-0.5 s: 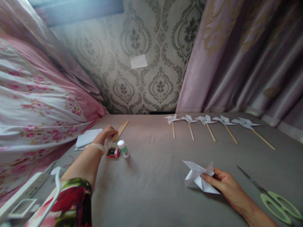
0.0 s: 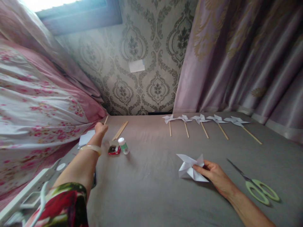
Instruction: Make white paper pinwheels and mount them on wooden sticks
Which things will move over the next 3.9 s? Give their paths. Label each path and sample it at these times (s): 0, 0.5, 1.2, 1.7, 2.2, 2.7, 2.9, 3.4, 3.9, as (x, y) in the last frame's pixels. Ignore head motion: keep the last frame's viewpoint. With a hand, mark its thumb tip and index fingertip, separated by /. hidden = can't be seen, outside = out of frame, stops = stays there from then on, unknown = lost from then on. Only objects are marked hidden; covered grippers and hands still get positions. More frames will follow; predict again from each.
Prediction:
white paper pinwheel: (192, 168) (191, 167) (198, 160) (199, 157) (200, 134) (189, 119) (186, 121) (212, 115) (205, 130)
wooden stick: (104, 124) (115, 114) (161, 160) (164, 160) (170, 155) (184, 146) (185, 159) (182, 153) (182, 151)
left hand: (112, 126)/(110, 127) (121, 121)/(122, 118) (163, 168)/(164, 162) (165, 171)/(165, 164) (174, 163)/(170, 162) (189, 149)/(186, 150) (192, 140)/(187, 142) (189, 131)/(187, 127) (191, 130)/(190, 127)
right hand: (193, 166)/(190, 165) (194, 167)/(191, 164) (196, 159)/(200, 159) (198, 159)/(203, 159) (201, 140)/(205, 143) (191, 122)/(193, 123) (188, 123)/(190, 123) (209, 119)/(211, 120) (206, 132)/(205, 134)

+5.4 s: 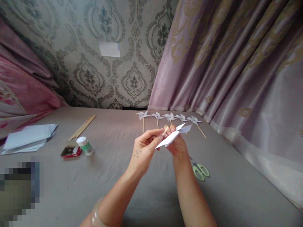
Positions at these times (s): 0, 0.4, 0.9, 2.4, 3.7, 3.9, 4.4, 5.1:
white paper pinwheel: (173, 136) (173, 137) (173, 137) (155, 126) (151, 127) (154, 127) (166, 124) (166, 125)
wooden stick: (158, 143) (158, 142) (159, 143) (146, 147) (147, 149) (149, 148) (160, 144) (160, 144)
left hand: (165, 137)/(165, 132) (167, 138)/(167, 135) (169, 138)/(169, 136) (154, 135)/(151, 137) (154, 138)/(152, 138) (154, 138)/(154, 139) (163, 147)/(162, 149) (163, 151)/(162, 151)
right hand: (174, 134)/(172, 135) (173, 135)/(172, 135) (172, 134)/(172, 135) (158, 127)/(158, 123) (153, 129)/(152, 130) (156, 127)/(154, 129) (167, 124)/(165, 127) (167, 124)/(164, 126)

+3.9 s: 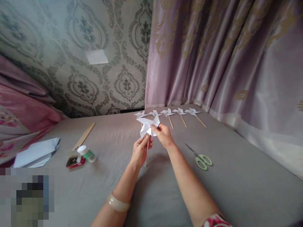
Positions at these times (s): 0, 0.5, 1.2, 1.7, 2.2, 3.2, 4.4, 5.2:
white paper pinwheel: (149, 125) (162, 121) (162, 122) (163, 121) (160, 119) stops
wooden stick: (147, 147) (159, 141) (158, 141) (155, 138) (153, 137) stops
left hand: (151, 137)/(152, 137) (162, 144)/(162, 146) (163, 147)/(162, 147) (156, 143)/(157, 142) stops
right hand: (151, 125)/(151, 128) (163, 121)/(162, 123) (163, 121)/(161, 123) (178, 123)/(172, 110) (174, 126)/(168, 113) (169, 129)/(167, 118) (163, 138)/(157, 139) (164, 135)/(160, 129)

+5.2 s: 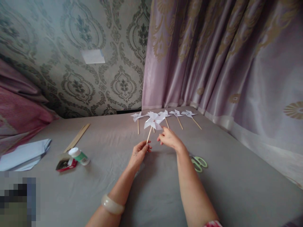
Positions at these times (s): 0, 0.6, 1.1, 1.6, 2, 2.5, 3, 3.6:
white paper pinwheel: (154, 120) (154, 121) (155, 120) (155, 119) (153, 119) (147, 117) (181, 119) (218, 125)
wooden stick: (148, 138) (148, 138) (149, 138) (149, 138) (149, 137) (148, 136) (184, 139) (228, 142)
right hand: (160, 137)/(156, 130) (159, 149)/(151, 148) (151, 139)/(150, 143) (151, 140)/(149, 144) (150, 139)/(148, 142) (146, 138)/(146, 139) (184, 140)/(183, 141) (227, 143)/(225, 143)

